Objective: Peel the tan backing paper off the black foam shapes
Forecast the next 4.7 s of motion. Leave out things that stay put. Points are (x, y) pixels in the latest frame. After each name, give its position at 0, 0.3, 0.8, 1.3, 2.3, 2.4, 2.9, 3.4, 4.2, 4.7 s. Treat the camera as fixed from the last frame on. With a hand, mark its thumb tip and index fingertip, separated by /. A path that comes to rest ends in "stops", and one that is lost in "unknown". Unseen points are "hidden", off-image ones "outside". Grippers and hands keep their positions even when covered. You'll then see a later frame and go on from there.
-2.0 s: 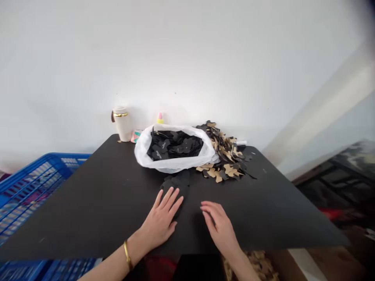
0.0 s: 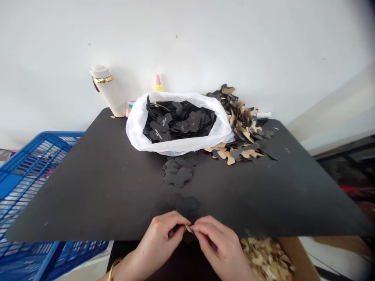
black foam shape: (189, 233) (185, 230) (184, 222) (181, 231) (178, 213) (180, 214) (182, 204) (182, 201) (182, 202) (149, 210)
tan backing paper: (189, 228) (186, 225) (186, 216) (183, 221) (207, 227) (208, 227) (203, 209) (202, 207) (199, 206) (170, 216)
black fabric cutout: (184, 205) (184, 205) (184, 205) (184, 205) (184, 205) (184, 205) (184, 205) (184, 205) (183, 207) (151, 213)
left hand: (181, 226)/(192, 229) (178, 224)/(186, 226) (178, 222)/(184, 217) (173, 238)/(181, 240) (162, 208)/(162, 211) (165, 210)/(164, 213) (169, 202)/(168, 203) (170, 199)/(170, 202) (170, 199)/(171, 202) (136, 208)/(136, 212)
right hand: (200, 232)/(191, 234) (195, 229)/(187, 229) (189, 219)/(186, 228) (183, 215)/(187, 226) (192, 225)/(193, 221) (194, 221)/(195, 227) (196, 204)/(198, 210) (196, 203)/(199, 211) (194, 201)/(198, 209) (167, 211)/(169, 216)

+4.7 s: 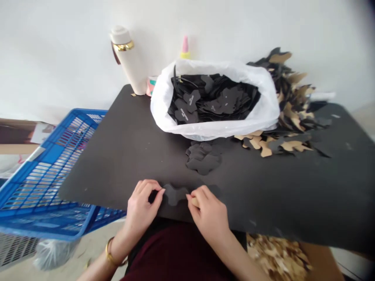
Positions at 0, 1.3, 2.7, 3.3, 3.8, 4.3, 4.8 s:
black foam shape: (175, 194) hidden (165, 180) stops
black foam shape: hidden (274, 168) (211, 211) (204, 219) (216, 223) (207, 189) (210, 200)
tan backing paper: hidden hidden (212, 205) (207, 208) (229, 206) (236, 214) (235, 206)
left hand: (161, 190)/(161, 193) (165, 192)/(174, 176) (204, 211)/(211, 217) (194, 220)/(200, 230) (194, 229)/(200, 239) (189, 193)/(187, 194) (194, 194)/(192, 197)
right hand: (192, 197)/(194, 202) (270, 183)/(260, 177) (213, 202)/(215, 209) (224, 195)/(218, 207) (237, 195)/(239, 192) (224, 207)/(223, 203) (223, 200)/(226, 211)

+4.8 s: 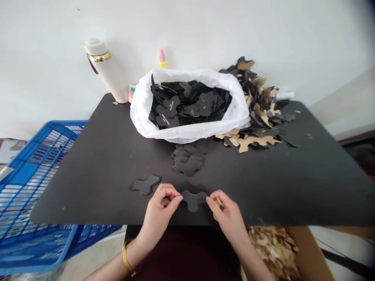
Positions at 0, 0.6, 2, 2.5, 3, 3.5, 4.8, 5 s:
black foam shape: (194, 200) (194, 191) hidden hidden (153, 177) stops
black foam shape: hidden hidden hidden (240, 146) (209, 188) (203, 202) (185, 190) (188, 190)
tan backing paper: (219, 202) (214, 195) (260, 176) hidden hidden hidden hidden hidden
tan backing paper: hidden hidden hidden (240, 146) (209, 188) (204, 198) (227, 210) (217, 204)
left hand: (179, 196)/(178, 199) (182, 186)/(181, 189) (199, 216)/(217, 198) (162, 200)/(176, 186) (194, 201)/(206, 197) (199, 199)/(202, 202) (175, 188)/(175, 189) (173, 185)/(174, 185)
right hand: (207, 198)/(212, 208) (207, 190)/(210, 197) (248, 172)/(246, 174) (242, 150)/(245, 156) (213, 190)/(217, 202) (210, 200)/(205, 203) (220, 192)/(221, 185) (203, 205)/(207, 196)

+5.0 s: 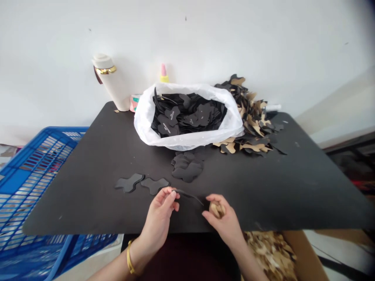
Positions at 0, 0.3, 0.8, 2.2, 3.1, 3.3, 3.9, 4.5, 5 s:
black foam shape: (189, 196) (190, 191) (187, 176) (186, 202) (186, 202) (187, 202) (186, 203) (186, 202) hidden
tan backing paper: (216, 209) (217, 200) (208, 178) (204, 207) (202, 207) (207, 205) (204, 204) (225, 211) (247, 218)
left hand: (175, 191)/(175, 191) (175, 193)/(174, 194) (173, 175)/(172, 176) (174, 198)/(173, 204) (174, 199)/(174, 204) (172, 199)/(172, 202) (173, 198)/(173, 202) (173, 198)/(171, 200) (195, 224)/(206, 204)
right hand: (203, 210)/(206, 201) (205, 194)/(207, 200) (199, 174)/(202, 179) (199, 202)/(200, 206) (200, 204)/(199, 205) (201, 204)/(202, 207) (200, 203)/(201, 206) (200, 201)/(203, 205) (254, 201)/(244, 202)

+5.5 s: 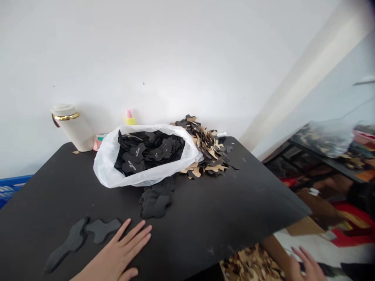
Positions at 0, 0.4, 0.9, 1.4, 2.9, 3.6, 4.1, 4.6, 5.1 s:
black foam shape: hidden (217, 168) (207, 195) (177, 222) (164, 246) (161, 261) (151, 234) (150, 230) (151, 213)
tan backing paper: hidden hidden hidden hidden (166, 238) (170, 236) (173, 228) (175, 221) (175, 203)
left hand: (137, 260)/(155, 240) (113, 234)/(124, 213) (166, 232)/(171, 218) (169, 226)/(169, 227) (159, 257)/(167, 252) (154, 271)/(156, 280) (143, 255)/(139, 264) (138, 243)/(138, 247) (144, 220)/(144, 221)
right hand: (291, 253)/(288, 249) (219, 172)/(216, 168) (209, 199)/(207, 204) (174, 229)/(172, 232) (170, 251)/(171, 257) (174, 224)/(171, 228) (190, 210)/(188, 208) (164, 219)/(169, 222) (166, 202)/(170, 206)

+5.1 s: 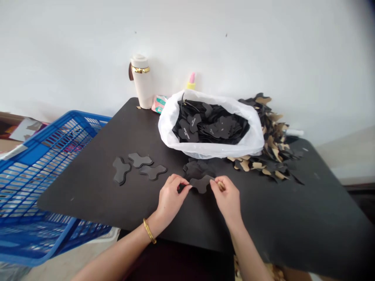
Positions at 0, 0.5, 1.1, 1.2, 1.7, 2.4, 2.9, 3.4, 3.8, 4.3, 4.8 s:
black foam shape: (200, 184) (198, 182) (190, 214) (189, 213) (190, 214) (198, 217) (177, 203) (154, 187) (161, 189) stops
black foam shape: hidden hidden hidden hidden hidden hidden (264, 171) (253, 187) (219, 213) (211, 216) (210, 220)
tan backing paper: (221, 186) (217, 183) (210, 221) (208, 222) (207, 222) (209, 219) hidden hidden hidden hidden hidden
tan backing paper: hidden hidden hidden hidden hidden hidden (264, 171) (253, 187) (219, 212) (212, 212) (211, 212)
left hand: (188, 185)/(188, 186) (187, 183)/(187, 183) (178, 207)/(177, 212) (178, 206)/(177, 211) (178, 207)/(177, 212) (184, 220)/(198, 210) (187, 236)/(207, 222) (179, 205)/(191, 190) (216, 211)/(224, 214) (205, 211)/(211, 214) (201, 223)/(209, 230)
right hand: (213, 180)/(215, 186) (210, 178)/(212, 183) (202, 213)/(204, 222) (201, 213)/(203, 220) (202, 213)/(202, 218) (202, 214)/(209, 222) (260, 172)/(263, 167) (256, 183)/(256, 189) (228, 204)/(225, 205) (218, 215)/(213, 218) (214, 209)/(214, 214)

